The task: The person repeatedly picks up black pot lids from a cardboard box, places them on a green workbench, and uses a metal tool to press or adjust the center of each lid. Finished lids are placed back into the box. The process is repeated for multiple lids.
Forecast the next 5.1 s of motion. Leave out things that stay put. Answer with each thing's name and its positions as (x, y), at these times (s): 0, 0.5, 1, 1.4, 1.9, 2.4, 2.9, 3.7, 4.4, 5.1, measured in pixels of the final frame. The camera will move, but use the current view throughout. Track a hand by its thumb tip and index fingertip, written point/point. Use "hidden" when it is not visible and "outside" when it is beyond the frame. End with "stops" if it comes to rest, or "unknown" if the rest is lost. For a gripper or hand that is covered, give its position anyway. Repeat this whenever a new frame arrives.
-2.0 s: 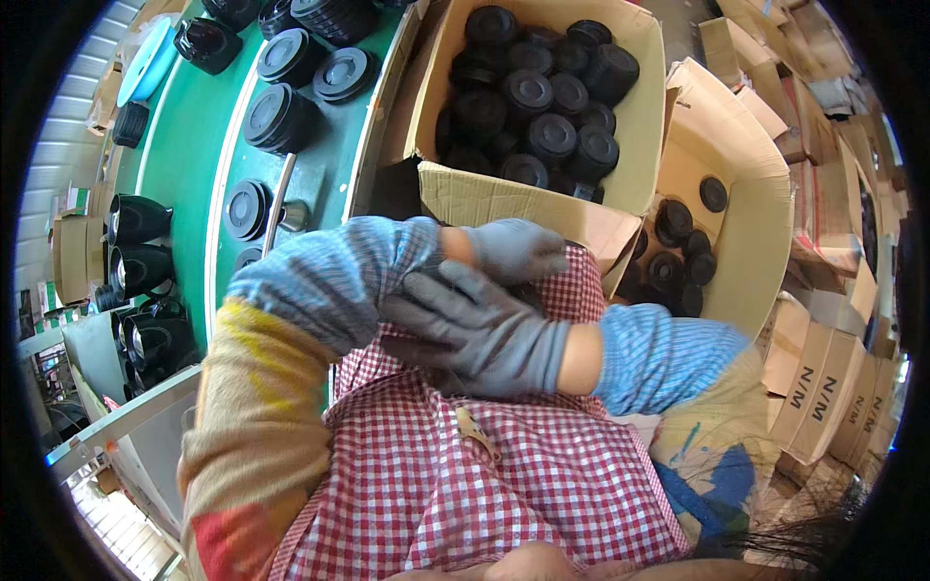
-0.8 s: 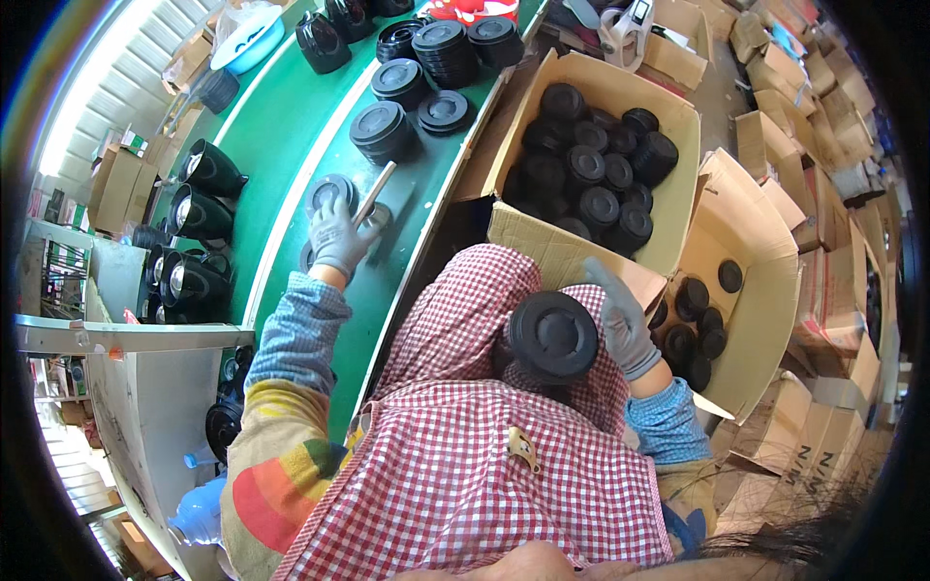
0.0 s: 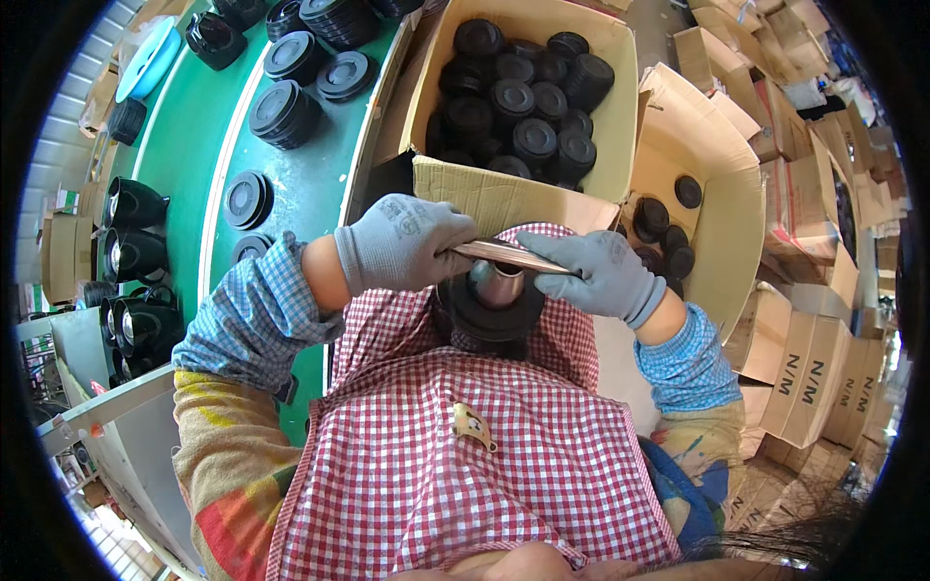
metal T-handle wrench: (501, 266) (504, 284) (498, 280) (561, 244) (384, 154) (322, 176) stops
glossy black thermos jug: (488, 328) (488, 328) (488, 328) (488, 328) (444, 313) (435, 302) (384, 278) (187, 80) (197, 74) (197, 74)
glossy black thermos jug: (135, 205) (135, 205) (135, 205) (135, 205) (135, 205) (135, 205) (135, 205) (135, 205) (114, 157) (445, 282)
round black plastic lid: (491, 302) (493, 317) (466, 300) (491, 282) (437, 270) (397, 301) (355, 339) hidden hidden hidden
left hand: (465, 264)/(458, 246) (479, 285)/(466, 275) (545, 237)/(544, 240) (405, 191)/(410, 176) (419, 333)/(429, 274) (380, 344)/(384, 319) (401, 232)/(401, 227) (201, 82)/(189, 86) (132, 159)/(117, 147) (513, 328)/(499, 295)
right hand: (541, 286)/(522, 236) (531, 307)/(513, 252) (481, 327)/(488, 237) (572, 277)/(579, 204) (420, 164)/(389, 135) (345, 203)/(336, 176) (337, 347)/(326, 326) (521, 236)/(514, 221) (535, 239)/(529, 224) (507, 243)/(480, 224)

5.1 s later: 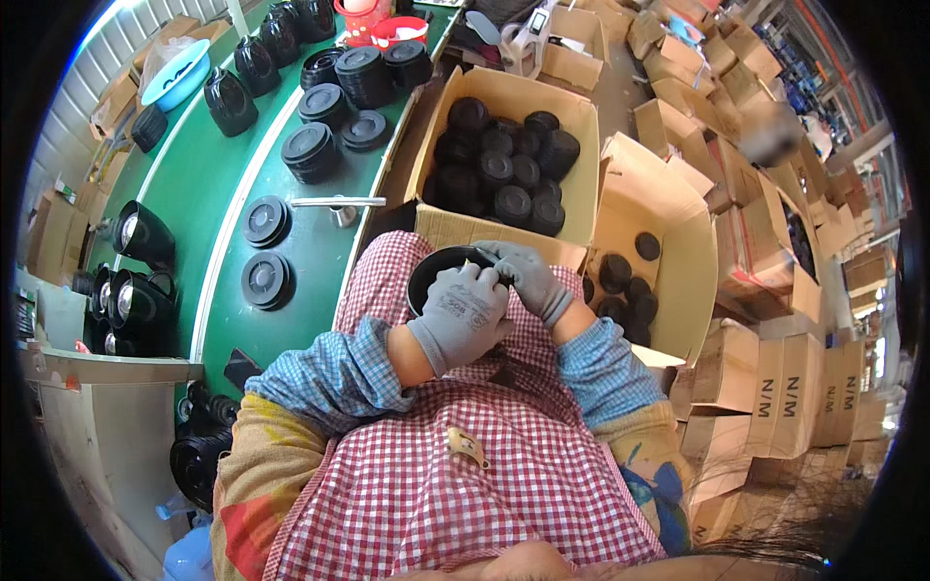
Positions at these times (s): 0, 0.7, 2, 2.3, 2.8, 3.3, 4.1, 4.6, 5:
glossy black thermos jug: (448, 288) (481, 295) (490, 310) (490, 310) (490, 310) (475, 303) (450, 324) (460, 336) (471, 342)
round black plastic lid: (305, 142) (305, 142) (498, 283) (500, 299) (326, 243) (291, 265) stops
left hand: (504, 325)/(491, 298) (461, 340)/(470, 325) (479, 250)/(495, 263) (484, 277)/(495, 275) (313, 224)/(317, 215) (436, 352)/(450, 321) (371, 301)/(395, 295) (390, 306)/(412, 300) (405, 305)/(426, 301)
right hand: (495, 261)/(473, 248) (483, 305)/(490, 282) (527, 280)/(506, 277) (513, 304)/(506, 290) (529, 267)/(523, 246) (484, 274)/(485, 240) (457, 387)/(500, 267) (471, 398)/(506, 277) (480, 400)/(514, 291)

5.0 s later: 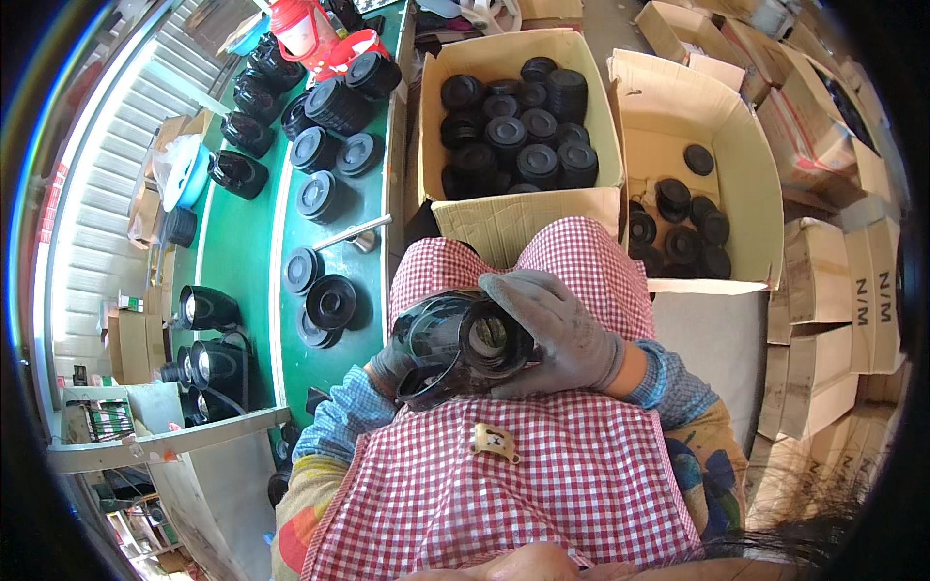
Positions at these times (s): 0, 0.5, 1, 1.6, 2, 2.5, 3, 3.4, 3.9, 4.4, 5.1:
glossy black thermos jug: (459, 344) (463, 337) (469, 334) (473, 336) (453, 278) (494, 291) (485, 287) stops
round black plastic lid: (331, 302) (331, 302) (331, 302) (331, 302) (331, 302) (331, 302) (331, 256) (495, 258) (505, 285) (503, 272) (490, 263)
left hand: (430, 310)/(456, 298) (436, 306)/(463, 295) (438, 311)/(464, 300) (400, 318)/(439, 308) (431, 314)/(433, 285) (399, 258)/(393, 243) (311, 262)/(302, 246) (463, 237)/(496, 230) (487, 267)/(501, 260) (492, 301)/(492, 226) (498, 264)/(473, 206)
right hand: (501, 396)/(485, 282) (512, 393)/(506, 272) (516, 391)/(513, 267) (522, 385)/(511, 292) (555, 262)/(567, 196) (514, 284)/(508, 269) (511, 206)/(500, 185) (529, 243)/(511, 251) (522, 277)/(515, 277) (520, 258)/(509, 249) (512, 313)/(497, 272)

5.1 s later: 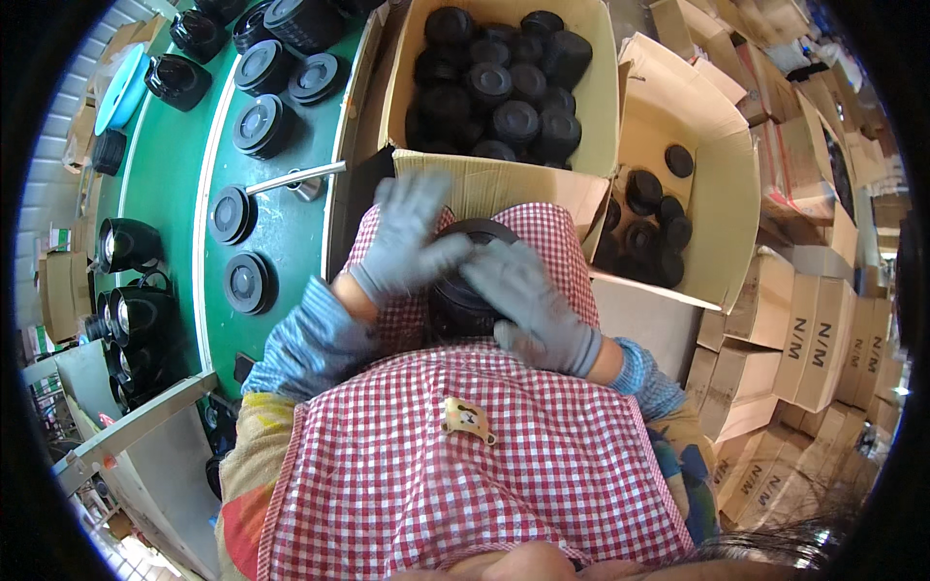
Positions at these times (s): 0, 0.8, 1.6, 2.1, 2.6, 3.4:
metal T-handle wrench: (301, 180) (301, 180) (301, 180) (392, 178) (487, 246) (493, 227)
round black plastic lid: (474, 261) (496, 246) (442, 255) (473, 261) (479, 282) (484, 243)
left hand: (477, 258)/(455, 178) (492, 213)/(489, 198) (486, 176)/(483, 164) (367, 206)/(354, 193) (465, 251)/(466, 222) (485, 266)/(503, 231)
right hand: (485, 317)/(474, 266) (443, 357)/(398, 271) (455, 309)/(425, 244) (458, 203)/(444, 124) (533, 261)/(524, 225) (552, 198)/(473, 157)

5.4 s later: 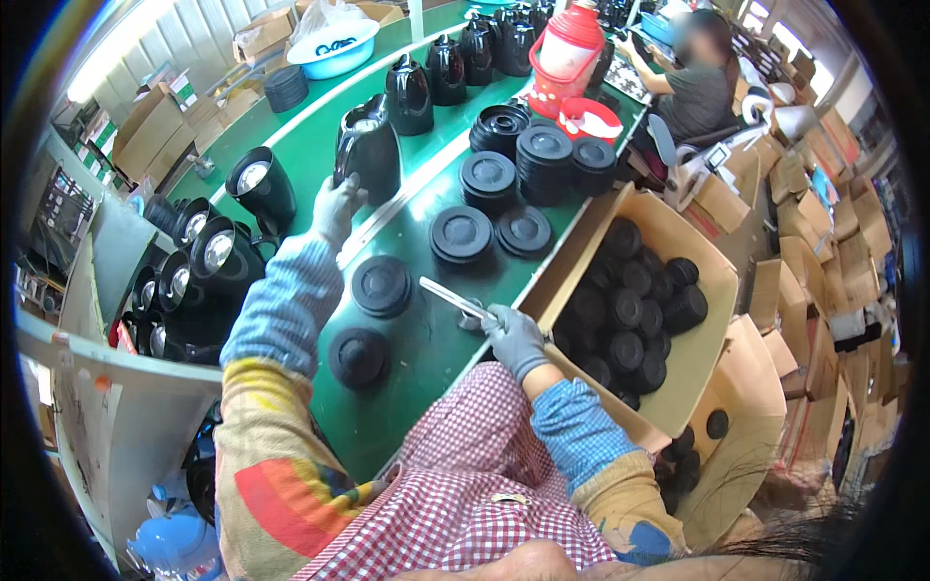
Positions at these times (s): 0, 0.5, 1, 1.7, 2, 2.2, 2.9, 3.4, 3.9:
glossy black thermos jug: (368, 151) (371, 124) stops
glossy black thermos jug: (262, 189) (262, 189) (300, 178) (570, 475) (573, 483) (569, 478) (559, 512) stops
round black plastic lid: (459, 231) (459, 231) (459, 231) (459, 231) (459, 231) (453, 226) (632, 454) (597, 498) (590, 501)
left hand: (355, 181)/(354, 178) (336, 161)/(313, 141) (316, 215)/(311, 185) (556, 519)/(568, 501) (529, 313)/(532, 291) (453, 253)/(444, 213) (596, 442)/(611, 423) (596, 468)/(601, 474) (589, 482)/(600, 476)
right hand: (486, 322)/(491, 317) (574, 386)/(571, 372) (593, 415)/(589, 398) (591, 468)/(597, 443) (583, 498)/(580, 460) (575, 495)/(575, 455) (672, 446)/(630, 426) (617, 501)/(601, 493) (609, 498)/(596, 494)

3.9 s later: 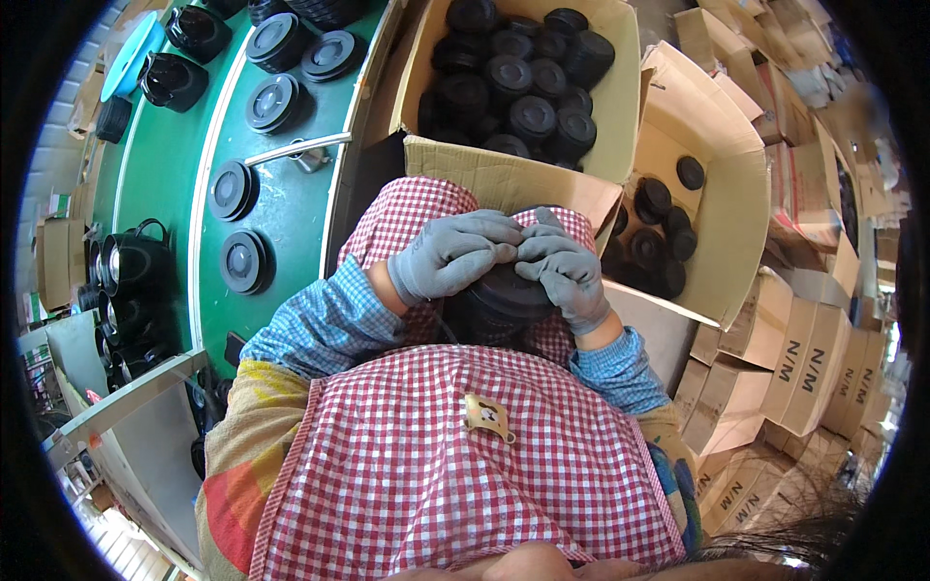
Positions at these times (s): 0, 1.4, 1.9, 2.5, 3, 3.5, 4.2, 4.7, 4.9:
round black plastic lid: (509, 290) (514, 275) (508, 274) (501, 274) (505, 281) (499, 282) (497, 292) (524, 263) (505, 286)
left hand: (495, 265)/(511, 253) (480, 243)/(512, 231) (474, 253)/(491, 232) (459, 230)/(476, 227) (508, 257)/(531, 228) (537, 259)/(546, 237) (543, 249)/(560, 242) (574, 243)/(559, 233) (540, 251)/(534, 247)
right hand: (541, 280)/(522, 279) (576, 269)/(546, 209) (538, 280)/(524, 236) (546, 266)/(522, 209) (529, 291)/(521, 194) (502, 332)/(465, 268) (497, 319)/(463, 280) (445, 335)/(408, 302) (508, 320)/(472, 286)

